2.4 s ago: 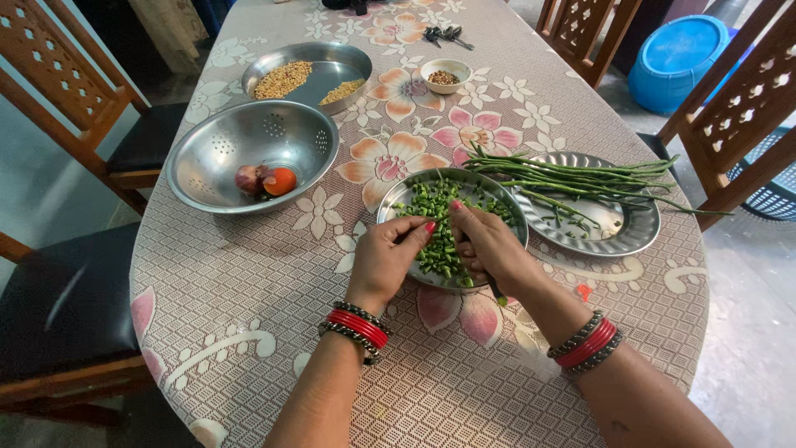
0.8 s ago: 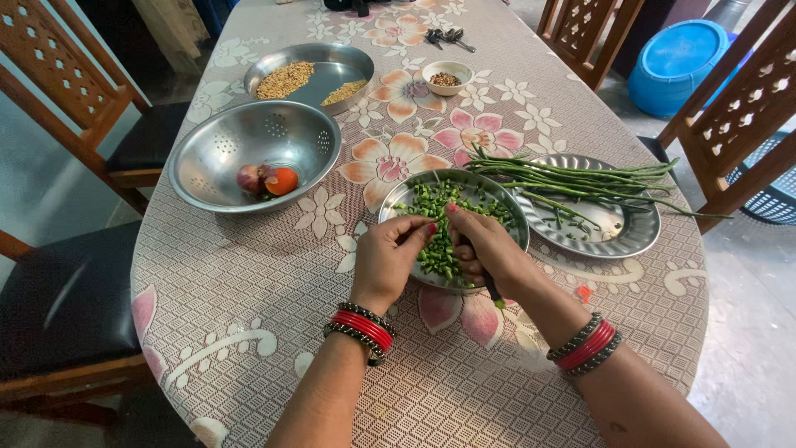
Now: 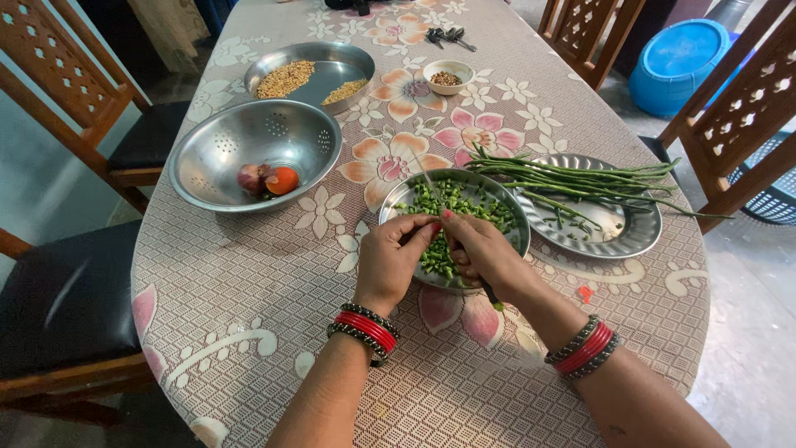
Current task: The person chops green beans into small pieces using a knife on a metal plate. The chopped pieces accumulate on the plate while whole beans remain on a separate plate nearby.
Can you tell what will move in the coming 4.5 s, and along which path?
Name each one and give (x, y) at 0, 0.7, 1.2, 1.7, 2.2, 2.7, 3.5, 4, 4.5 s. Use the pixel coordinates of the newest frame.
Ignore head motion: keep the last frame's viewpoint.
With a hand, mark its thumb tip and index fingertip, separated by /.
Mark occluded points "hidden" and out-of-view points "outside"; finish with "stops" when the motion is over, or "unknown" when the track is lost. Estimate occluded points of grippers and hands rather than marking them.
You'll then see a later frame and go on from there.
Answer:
knife with black and green handle: (448, 217) (448, 217) (448, 213) (479, 207) (482, 192) (566, 187) (477, 213) (470, 199) (452, 205)
short green bean piece: (557, 209) (557, 209) (557, 209) (557, 209) (557, 209) (506, 208) (432, 206) (423, 209) (440, 212)
left hand: (432, 227)/(436, 219) (429, 221)/(437, 217) (429, 221)/(431, 214) (420, 220)/(426, 216) (427, 224)/(435, 216) (425, 221)/(432, 213) (439, 223)/(442, 201) (425, 217)/(431, 194) (424, 224)/(434, 201)
right hand: (450, 212)/(459, 244) (448, 213)/(457, 242) (450, 215)/(452, 245) (456, 221)/(482, 219) (473, 216)/(477, 196) (560, 203)/(570, 187) (455, 230)/(450, 219) (457, 209)/(459, 209) (444, 222)/(456, 214)

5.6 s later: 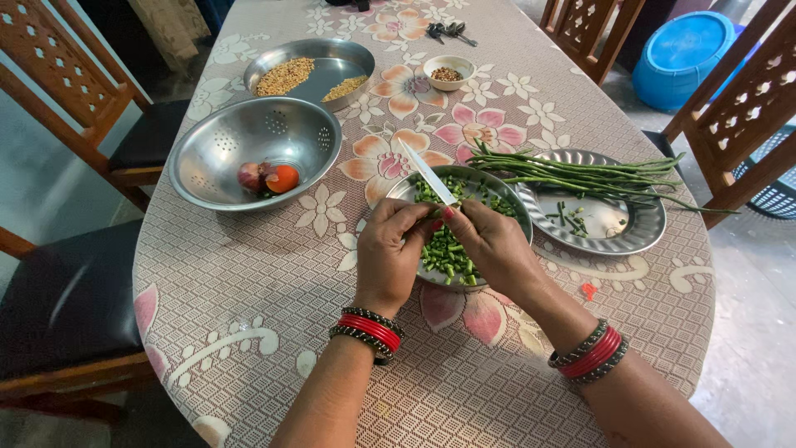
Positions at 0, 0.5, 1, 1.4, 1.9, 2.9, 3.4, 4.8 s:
knife with black and green handle: (451, 203) (498, 185) (596, 177) (453, 212) (467, 219) (461, 225) (448, 217) (459, 225)
short green bean piece: (434, 214) (423, 217) (412, 217) (430, 213) (440, 221) stops
left hand: (432, 221)/(436, 204) (435, 224)/(433, 205) (422, 220)/(424, 206) (426, 222)/(430, 207) (432, 231)/(433, 221) (436, 230)/(438, 221) (433, 227)/(438, 212) (435, 230)/(438, 222)
right hand: (449, 212)/(454, 226) (484, 194)/(497, 198) (571, 181)/(594, 180) (447, 224)/(453, 241) (466, 203)/(469, 236) (457, 209)/(468, 242) (449, 217)/(457, 247) (457, 210)/(466, 244)

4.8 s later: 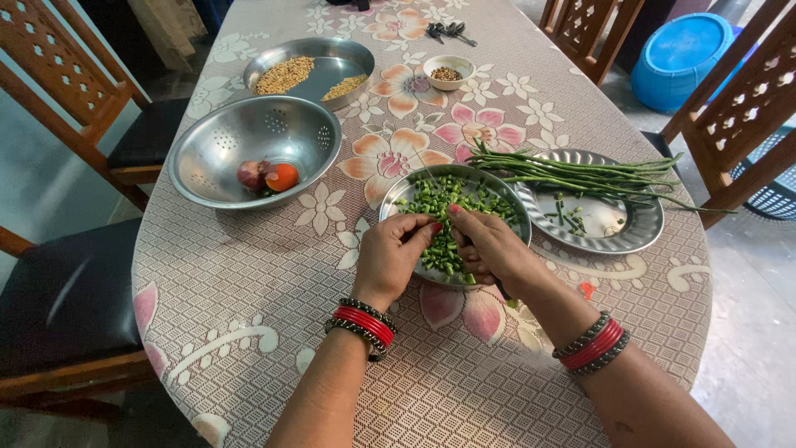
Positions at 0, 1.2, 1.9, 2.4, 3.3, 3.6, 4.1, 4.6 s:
knife with black and green handle: (458, 221) (455, 209) (451, 211) (458, 209) (558, 176) (569, 172) (568, 167) (527, 165)
long green bean: (614, 192) (614, 192) (614, 192) (614, 192) (614, 192) (606, 189) (593, 186) (578, 203)
left hand: (434, 226)/(437, 219) (425, 221)/(429, 212) (429, 224)/(439, 213) (423, 220)/(430, 210) (433, 227)/(434, 205) (427, 221)/(429, 203) (427, 220)/(431, 207) (441, 226)/(442, 200)
right hand: (455, 207)/(464, 241) (456, 206)/(462, 242) (441, 219)/(458, 226) (450, 217)/(464, 221) (544, 192)/(556, 180) (563, 191)/(575, 164) (562, 176)/(575, 156) (517, 168)/(525, 164)

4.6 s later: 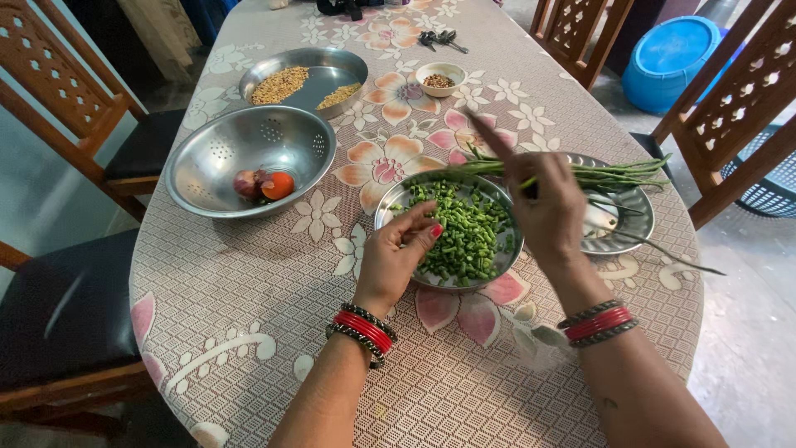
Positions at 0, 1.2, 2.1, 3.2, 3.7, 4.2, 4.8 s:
knife with black and green handle: (517, 169) (488, 181) (492, 191) (478, 211) (471, 202) (485, 200) (573, 182)
long green bean: (566, 205) (477, 176) (475, 191) (464, 199) (451, 206) (448, 207) (390, 235)
left hand: (435, 230)/(436, 205) (312, 194)/(312, 189) (340, 196)/(342, 193) (408, 226)/(419, 205) (410, 224)/(423, 207) (420, 228)/(423, 213) (412, 224)/(416, 207)
right hand: (508, 171)/(516, 168) (479, 184)/(479, 197) (494, 175)/(491, 211) (480, 184)/(471, 225) (474, 188)/(477, 225) (483, 182)/(485, 222) (591, 163)/(560, 185)

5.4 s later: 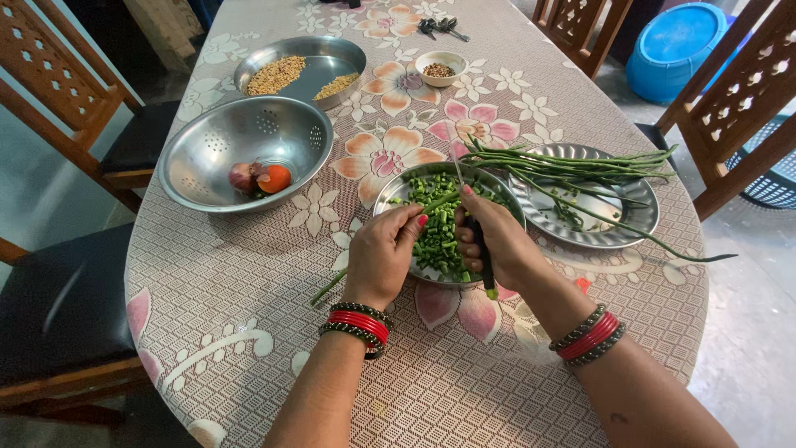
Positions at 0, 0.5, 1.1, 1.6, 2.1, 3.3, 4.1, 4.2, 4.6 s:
right hand: (468, 185)/(463, 221) (468, 188)/(472, 225) (466, 190)/(464, 225) (468, 187)/(467, 226) (458, 195)/(464, 231) (464, 190)/(472, 230) (461, 194)/(464, 232) (461, 193)/(467, 233) (455, 196)/(459, 232)

